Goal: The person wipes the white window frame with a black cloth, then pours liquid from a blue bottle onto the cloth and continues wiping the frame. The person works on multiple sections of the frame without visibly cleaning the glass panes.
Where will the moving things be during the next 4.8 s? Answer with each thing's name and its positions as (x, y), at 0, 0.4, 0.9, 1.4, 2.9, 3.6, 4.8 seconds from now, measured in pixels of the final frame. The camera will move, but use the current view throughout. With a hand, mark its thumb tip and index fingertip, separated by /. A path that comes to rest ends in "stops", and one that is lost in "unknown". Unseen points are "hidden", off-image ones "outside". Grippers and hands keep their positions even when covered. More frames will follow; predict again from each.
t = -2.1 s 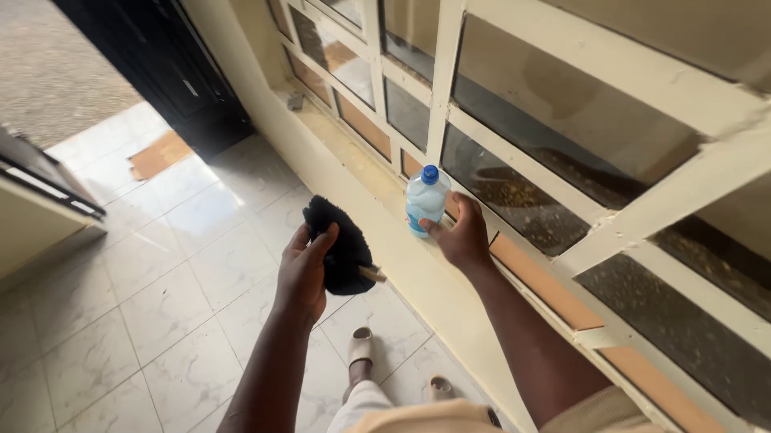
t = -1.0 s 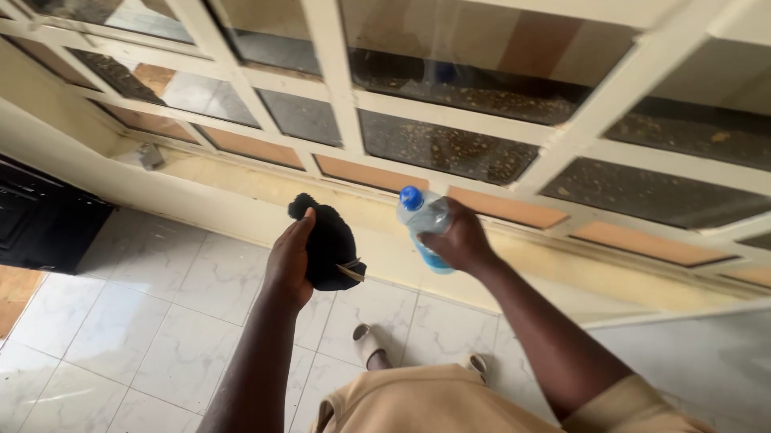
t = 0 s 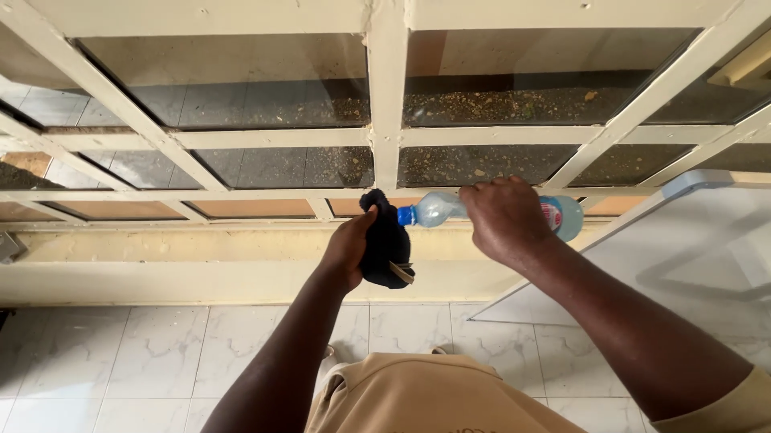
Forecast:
black cloth: (387, 244) (386, 248) (381, 249) (382, 250) (382, 255) stops
plastic bottle with blue cap: (494, 212) (499, 210) (518, 207) (521, 212) (516, 216) (514, 210) (511, 216)
left hand: (375, 208)/(381, 220) (373, 211)/(381, 222) (367, 214)/(376, 226) (368, 216)/(375, 229) (370, 220)/(375, 235) (377, 226)/(381, 239) (378, 226)/(383, 239)
right hand: (487, 215)/(474, 207) (490, 211)/(476, 201) (511, 206)/(501, 200) (510, 209)/(501, 202) (504, 209)/(497, 207) (500, 203)/(497, 205) (495, 205)/(493, 207)

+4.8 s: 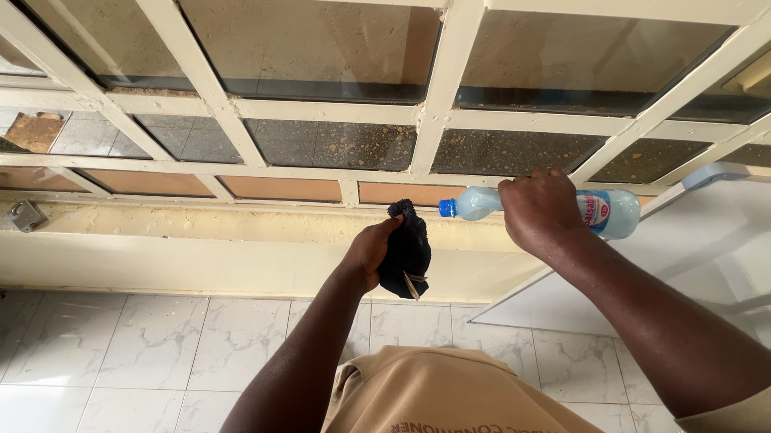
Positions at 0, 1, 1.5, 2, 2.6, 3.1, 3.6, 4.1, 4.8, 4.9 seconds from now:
black cloth: (406, 251) (367, 244) (359, 245) (362, 239) (368, 238) (383, 239) (440, 261) (533, 277) outside outside
plastic bottle with blue cap: (542, 209) (462, 212) (449, 212) (452, 215) (447, 214) (449, 230) stops
left hand: (401, 217)/(404, 232) (355, 215)/(359, 224) (353, 212)/(355, 219) (352, 207)/(356, 216) (361, 204)/(364, 212) (380, 202)/(385, 209) (457, 223)/(452, 242) (539, 242)/(527, 257) outside outside
right hand: (518, 202)/(516, 204) (451, 219)/(457, 197) (440, 219)/(447, 198) (437, 224)/(454, 211) (436, 240)/(468, 218) (458, 244)/(458, 245) (458, 230)/(458, 237) (562, 265)/(570, 267) outside outside

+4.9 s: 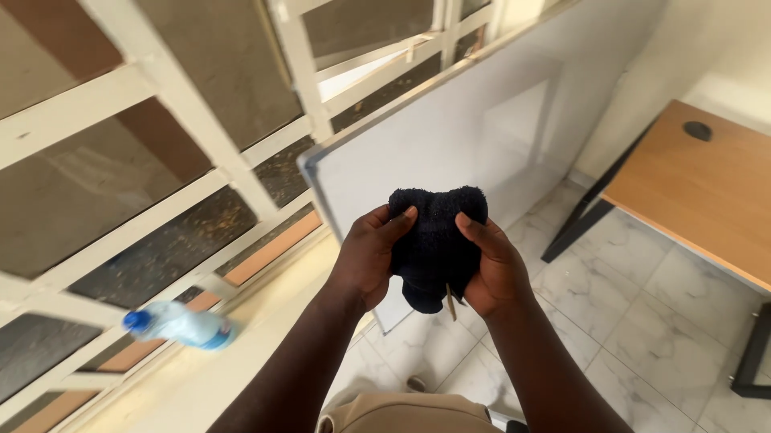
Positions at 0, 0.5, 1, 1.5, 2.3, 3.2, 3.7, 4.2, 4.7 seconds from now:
black cloth: (434, 244) (525, 195) (600, 21) outside outside outside outside outside outside
left hand: (416, 210)/(422, 212) (508, 151)/(508, 155) outside/(562, 7) outside outside outside stops
right hand: (456, 217)/(452, 214) (558, 172)/(546, 177) outside outside outside outside (482, 4)/outside (491, 0)/outside outside

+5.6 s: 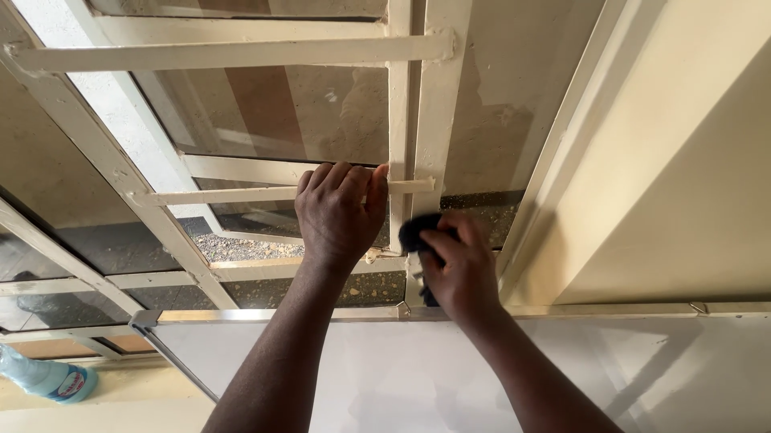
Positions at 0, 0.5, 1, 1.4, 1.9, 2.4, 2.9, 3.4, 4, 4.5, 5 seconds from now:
black cloth: (420, 237) (414, 254) (411, 270) (415, 243) (421, 204) (418, 189) (424, 185) (411, 191) (422, 192) (450, 154) (471, 140)
right hand: (424, 253)/(421, 242) (424, 267)/(418, 254) (425, 286)/(417, 272) (425, 253)/(420, 242) (427, 214)/(426, 199) (431, 199)/(425, 183) (429, 204)/(419, 186) (423, 207)/(408, 189) (436, 205)/(419, 189) (458, 177)/(443, 154) (476, 168)/(470, 145)

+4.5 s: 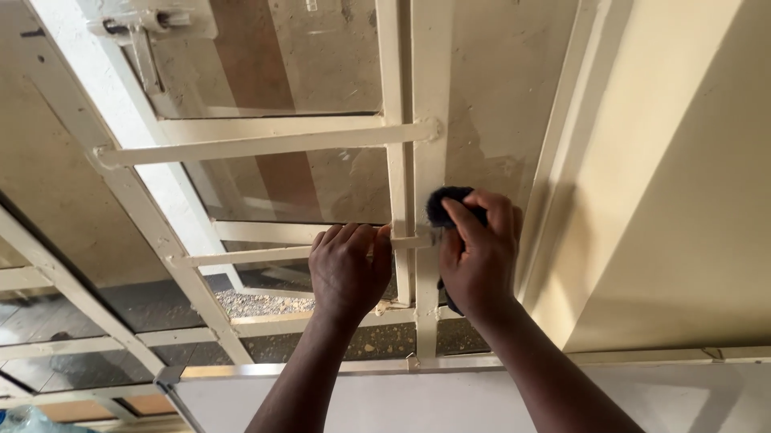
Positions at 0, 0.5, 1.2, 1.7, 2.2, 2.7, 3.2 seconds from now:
black cloth: (447, 209) (465, 197) (483, 187) (472, 190) (512, 192) (509, 159) (503, 269)
left hand: (385, 228)/(377, 247) (390, 228)/(376, 254) (395, 230)/(378, 254) (397, 229)/(379, 254) (396, 231)/(381, 264) stops
right hand: (456, 228)/(441, 210) (471, 220)/(464, 201) (481, 204)/(481, 187) (473, 209)/(471, 194) (506, 217)/(513, 194) (513, 181)/(519, 157) (504, 280)/(514, 256)

